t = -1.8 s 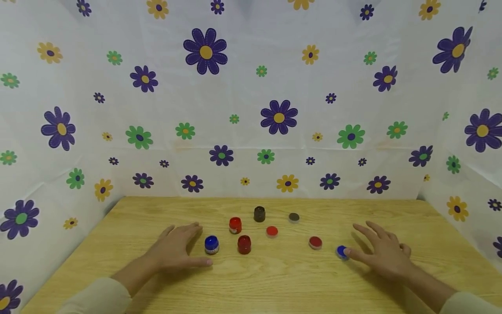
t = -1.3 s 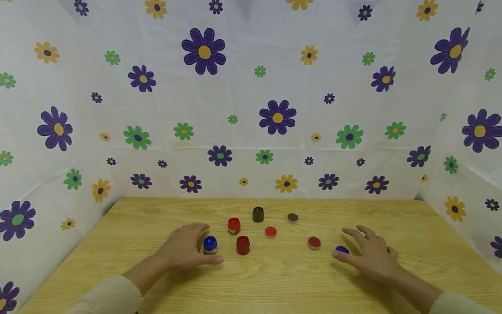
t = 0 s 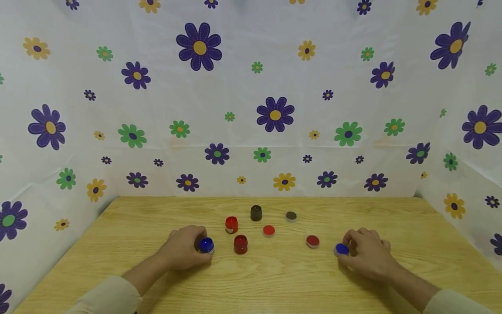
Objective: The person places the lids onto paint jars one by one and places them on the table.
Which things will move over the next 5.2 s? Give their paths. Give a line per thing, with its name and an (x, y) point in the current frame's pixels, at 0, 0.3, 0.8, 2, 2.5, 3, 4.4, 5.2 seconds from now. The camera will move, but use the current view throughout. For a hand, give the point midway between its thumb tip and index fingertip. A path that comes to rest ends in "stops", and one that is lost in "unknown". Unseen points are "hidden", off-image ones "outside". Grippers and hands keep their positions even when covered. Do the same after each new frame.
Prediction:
blue paint jar: (206, 246) (208, 247) (212, 257) (247, 278) (269, 275) (270, 282) (274, 287) (273, 284)
blue lid: (342, 249) (343, 246) (341, 251) (310, 267) (292, 260) (285, 271) (278, 282) (277, 280)
left hand: (204, 245) (206, 246) (208, 255) (240, 274) (261, 274) (262, 279) (267, 283) (267, 282)
right hand: (326, 245) (327, 243) (326, 249) (297, 263) (279, 257) (274, 266) (267, 277) (267, 275)

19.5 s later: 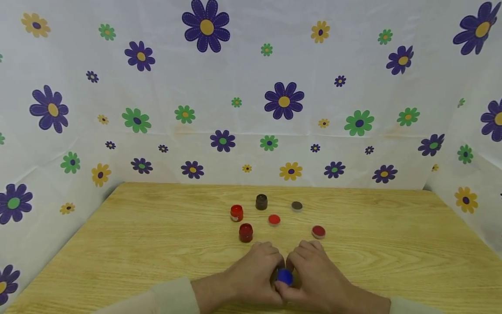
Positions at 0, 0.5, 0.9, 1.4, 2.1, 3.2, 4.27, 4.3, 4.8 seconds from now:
blue paint jar: (282, 279) (288, 277) (298, 276) (311, 275) (337, 265) (355, 235) (407, 226) (408, 226) (415, 225)
blue lid: (285, 277) (289, 274) (300, 273) (312, 271) (339, 261) (357, 231) (410, 221) (412, 221) (417, 221)
left hand: (275, 279) (269, 273) (257, 271) (241, 267) (231, 252) (234, 236) stops
right hand: (274, 272) (278, 270) (286, 269) (297, 266) (322, 257) (341, 230) (391, 219) (393, 219) (393, 215)

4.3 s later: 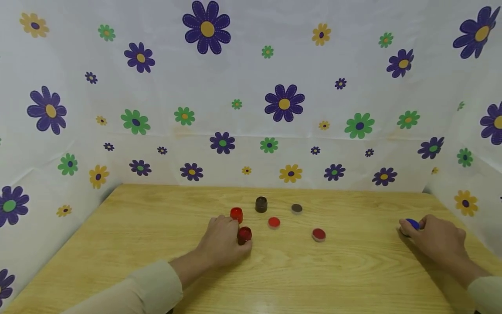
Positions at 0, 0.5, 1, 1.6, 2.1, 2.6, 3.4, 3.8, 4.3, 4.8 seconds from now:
dark red paint jar: (245, 235) (242, 237) (236, 236) (233, 235) (234, 236) (237, 239) (243, 244) (257, 251) (275, 263) (274, 258)
dark red lid: (318, 235) (318, 235) (318, 235) (318, 235) (318, 235) (320, 233) (317, 235) (312, 240) (301, 252) (301, 250)
left hand: (235, 237) (233, 239) (227, 238) (225, 238) (227, 237) (231, 240) (235, 244) (248, 251) (265, 263) (266, 258)
right hand: (393, 222) (393, 218) (364, 222) (327, 227) (307, 226) (307, 231) (304, 232) (299, 238) (289, 248) (289, 246)

